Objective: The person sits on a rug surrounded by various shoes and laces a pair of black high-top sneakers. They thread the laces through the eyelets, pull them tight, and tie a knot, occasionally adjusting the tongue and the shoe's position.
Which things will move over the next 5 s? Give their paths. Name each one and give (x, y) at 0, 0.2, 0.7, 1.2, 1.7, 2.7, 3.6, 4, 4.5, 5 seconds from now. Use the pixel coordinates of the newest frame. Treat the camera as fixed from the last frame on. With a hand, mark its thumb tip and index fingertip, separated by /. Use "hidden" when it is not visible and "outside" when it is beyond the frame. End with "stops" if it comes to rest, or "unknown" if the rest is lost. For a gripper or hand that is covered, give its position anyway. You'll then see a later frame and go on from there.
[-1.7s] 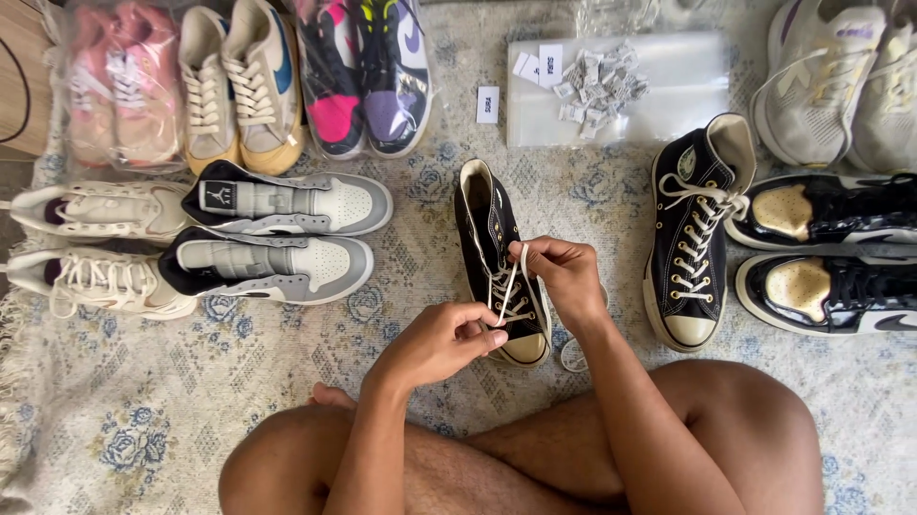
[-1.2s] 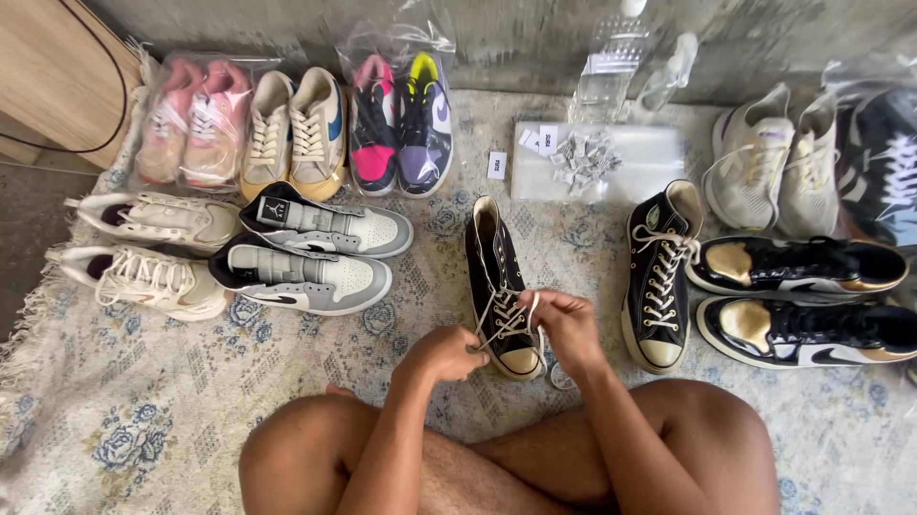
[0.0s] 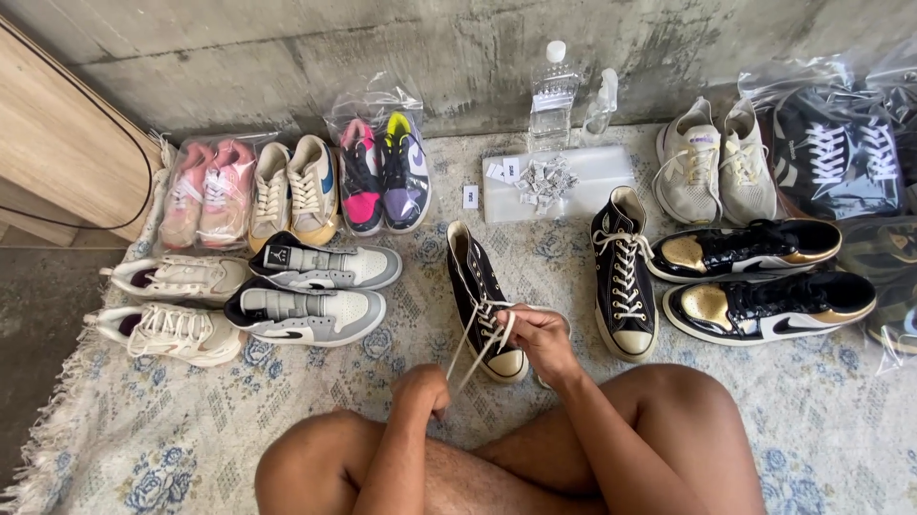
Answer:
black high-top sneaker: (483, 300) (483, 300) (483, 300) (483, 300) (483, 300) (483, 300) (498, 312) (493, 306) (504, 314) (491, 316)
white shoelace: (484, 340) (483, 342) (493, 330) (503, 313) (510, 318) (497, 335) stops
left hand: (439, 414)/(434, 406) (436, 415)/(432, 409) (440, 409)/(433, 399) (509, 347)/(500, 338) (512, 360)/(507, 372) (462, 396)/(453, 385) (460, 282)/(455, 299) (463, 281)/(458, 295) stops
right hand: (504, 317)/(500, 316) (517, 313)/(514, 308) (538, 284)/(532, 282) (497, 314)/(494, 317) (522, 303)/(517, 306) (532, 298)/(533, 310) (494, 290)/(508, 262) (510, 273)/(514, 246) (495, 286)/(490, 288) (492, 298)/(483, 295)

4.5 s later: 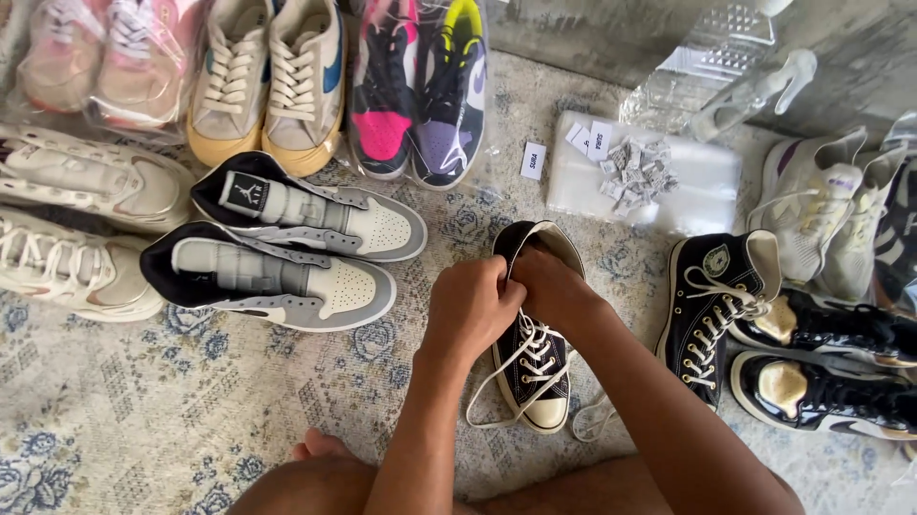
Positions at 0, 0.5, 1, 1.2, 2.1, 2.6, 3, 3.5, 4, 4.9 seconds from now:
black high-top sneaker: (533, 329) (511, 358) (521, 346) (522, 352) (529, 356) (533, 347) (547, 349) (544, 328) (617, 343) (675, 497)
left hand: (509, 283)/(494, 300) (501, 286)/(491, 299) (522, 301)/(528, 284) (517, 297)/(524, 285) (523, 300)/(530, 292) (532, 311)/(529, 297) (546, 296)/(547, 291) (497, 254)/(488, 257) (550, 299)/(524, 240) (554, 345)/(512, 269)
right hand: (524, 284)/(514, 283) (538, 319)/(525, 311) (545, 314)/(545, 305) (563, 304)/(547, 300) (568, 299)/(572, 284) (509, 362)/(579, 301) (507, 365)/(574, 300) (480, 394)/(561, 308) (547, 401)/(624, 292) (584, 492)/(634, 354)

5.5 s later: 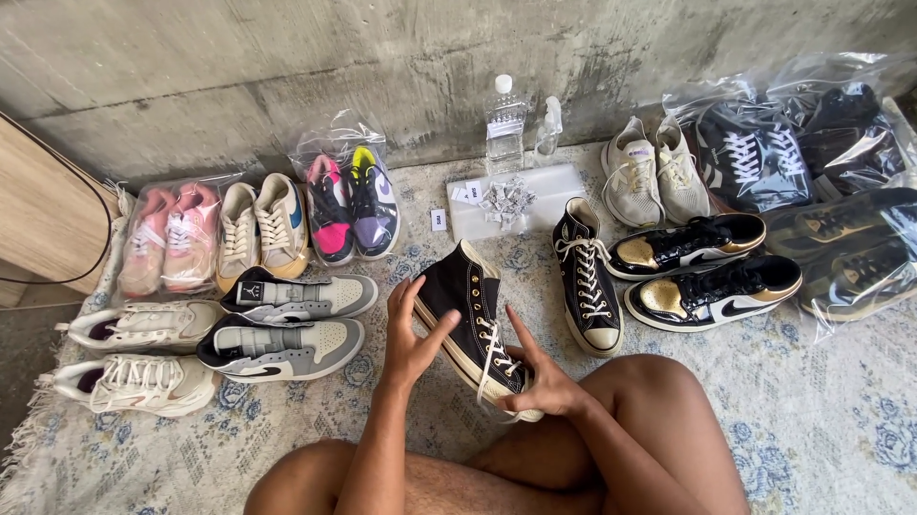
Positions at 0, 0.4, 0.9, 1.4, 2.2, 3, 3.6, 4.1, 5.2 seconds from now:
black high-top sneaker: (470, 323) (473, 319) (469, 318) (472, 319) (466, 316) (443, 293) (473, 294) (461, 289) (512, 306)
left hand: (454, 316)/(423, 277) (468, 320)/(464, 316) (396, 294)/(400, 294) (459, 321)/(457, 319) (393, 292)/(383, 312) (436, 294)/(366, 260) (460, 309)/(437, 280) (456, 301)/(424, 272) (450, 311)/(441, 272)
right hand: (503, 407)/(511, 308) (501, 404)/(516, 304) (498, 401)/(517, 302) (499, 401)/(519, 301) (493, 403)/(513, 301) (490, 387)/(517, 300) (454, 356)/(460, 296) (451, 377)/(484, 311) (521, 344)/(558, 295)

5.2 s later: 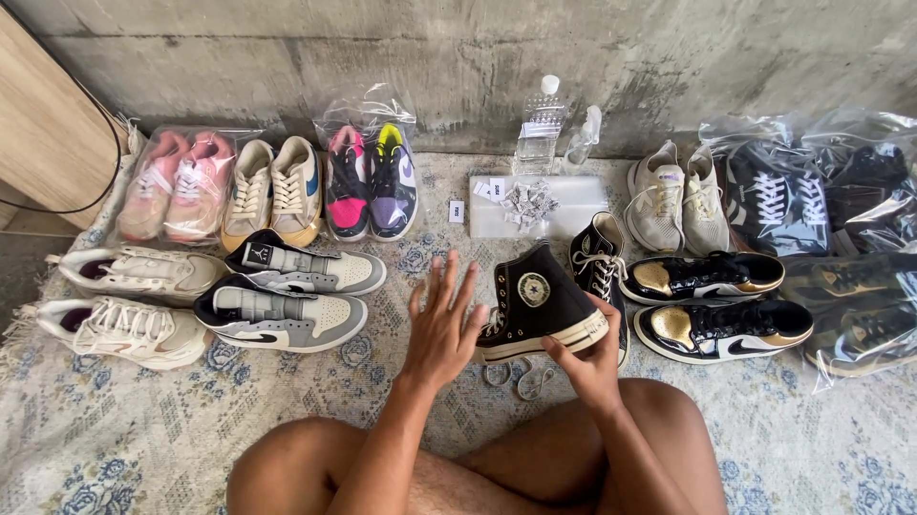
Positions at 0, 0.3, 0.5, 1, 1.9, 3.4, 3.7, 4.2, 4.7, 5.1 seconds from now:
black high-top sneaker: (539, 308) (548, 307) (562, 304) (559, 311) (559, 306) (542, 310) (563, 316) (564, 320) (550, 317) (480, 324)
left hand: (480, 305)/(474, 263) (562, 372)/(563, 316) (544, 367)/(535, 315) (496, 382)/(480, 320) (498, 388)/(487, 326) (562, 367)/(572, 318) (528, 356)/(519, 318) (486, 343)/(462, 371) (490, 324)/(496, 322) (436, 303)/(469, 291)
right hand: (543, 347)/(587, 303) (565, 346)/(596, 305) (591, 334)/(606, 306) (588, 327)/(607, 308) (595, 325)/(612, 309) (555, 343)/(583, 305) (573, 337)/(605, 297) (571, 336)/(618, 295) (572, 337)/(606, 310) (512, 401)/(515, 345)

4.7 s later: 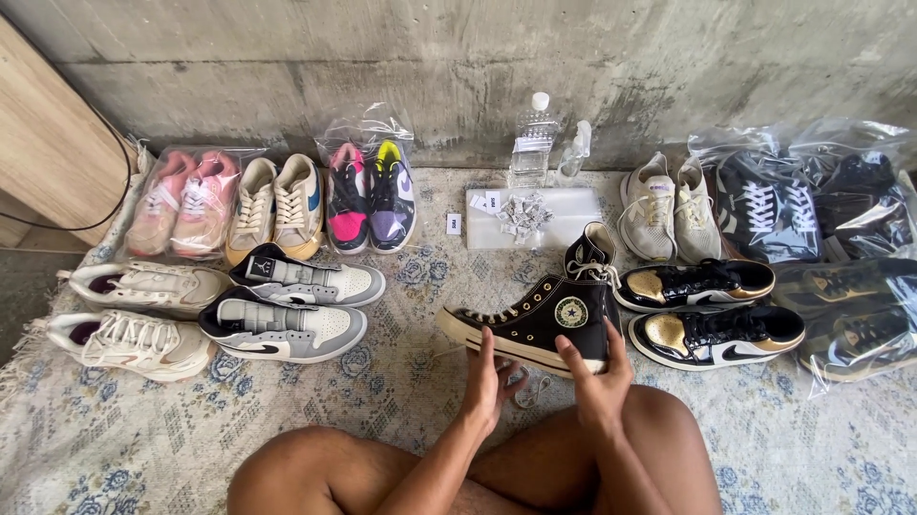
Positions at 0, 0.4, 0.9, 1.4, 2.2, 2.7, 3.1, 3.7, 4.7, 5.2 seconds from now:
black high-top sneaker: (543, 326) (474, 332) (501, 354) (503, 360) (500, 378) (494, 357) (497, 353) (499, 352) (447, 320) (502, 325)
white shoelace: (494, 318) (494, 318) (494, 318) (494, 318) (526, 334) (514, 320) stops
left hand: (484, 333)/(492, 331) (432, 312)/(465, 301) (472, 321)/(509, 316) (470, 315)/(507, 316) (483, 324)/(496, 324) (494, 337)/(485, 319) (502, 341)/(488, 321) (505, 341)/(490, 323) (384, 304)/(411, 294) (410, 302)/(463, 303)
right hand: (564, 345)/(597, 319) (504, 408)/(508, 352) (537, 369)/(535, 319) (529, 352)/(533, 351) (548, 342)/(533, 346) (527, 346)/(519, 344) (523, 335)/(518, 343) (523, 327)/(512, 330) (483, 387)/(501, 322) (574, 316)/(580, 310)

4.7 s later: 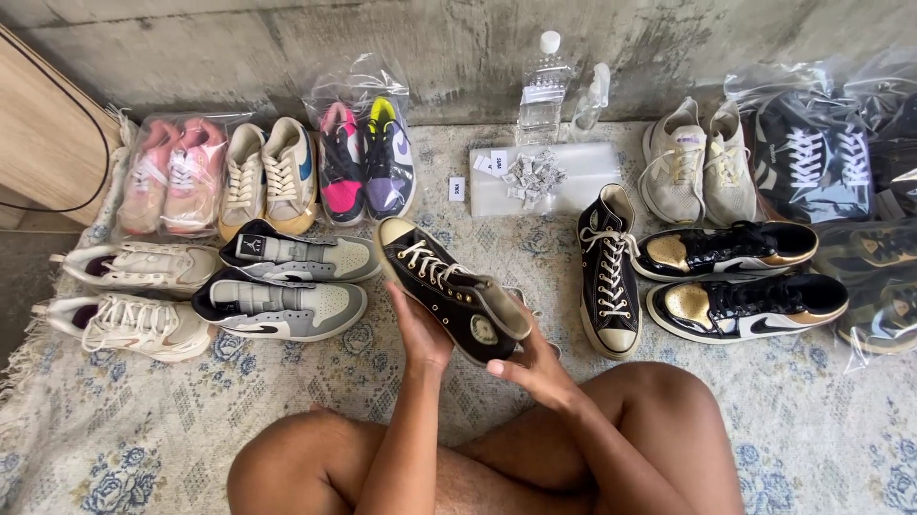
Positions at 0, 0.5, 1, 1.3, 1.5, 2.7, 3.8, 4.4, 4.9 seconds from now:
black high-top sneaker: (453, 293) (513, 298) (499, 281) (509, 289) (509, 291) (483, 291) stops
white shoelace: (431, 265) (431, 265) (431, 265) (431, 265) (431, 265) (496, 348) (487, 343) (486, 309) (482, 311)
left hand: (384, 280)/(415, 265) (412, 276)/(470, 275) (452, 332)/(463, 272) (480, 326)/(467, 279) (494, 301)/(457, 249) (516, 422)/(502, 448) (466, 395)/(470, 410) (491, 296)/(483, 309) (477, 296)/(481, 307)
right hand: (492, 365)/(512, 295) (592, 287)/(599, 280) (517, 330)/(500, 296) (504, 356)/(513, 302) (506, 360)/(511, 304) (480, 335)/(484, 306) (494, 297)/(485, 311) (492, 307)/(485, 314) (488, 311)/(481, 316)

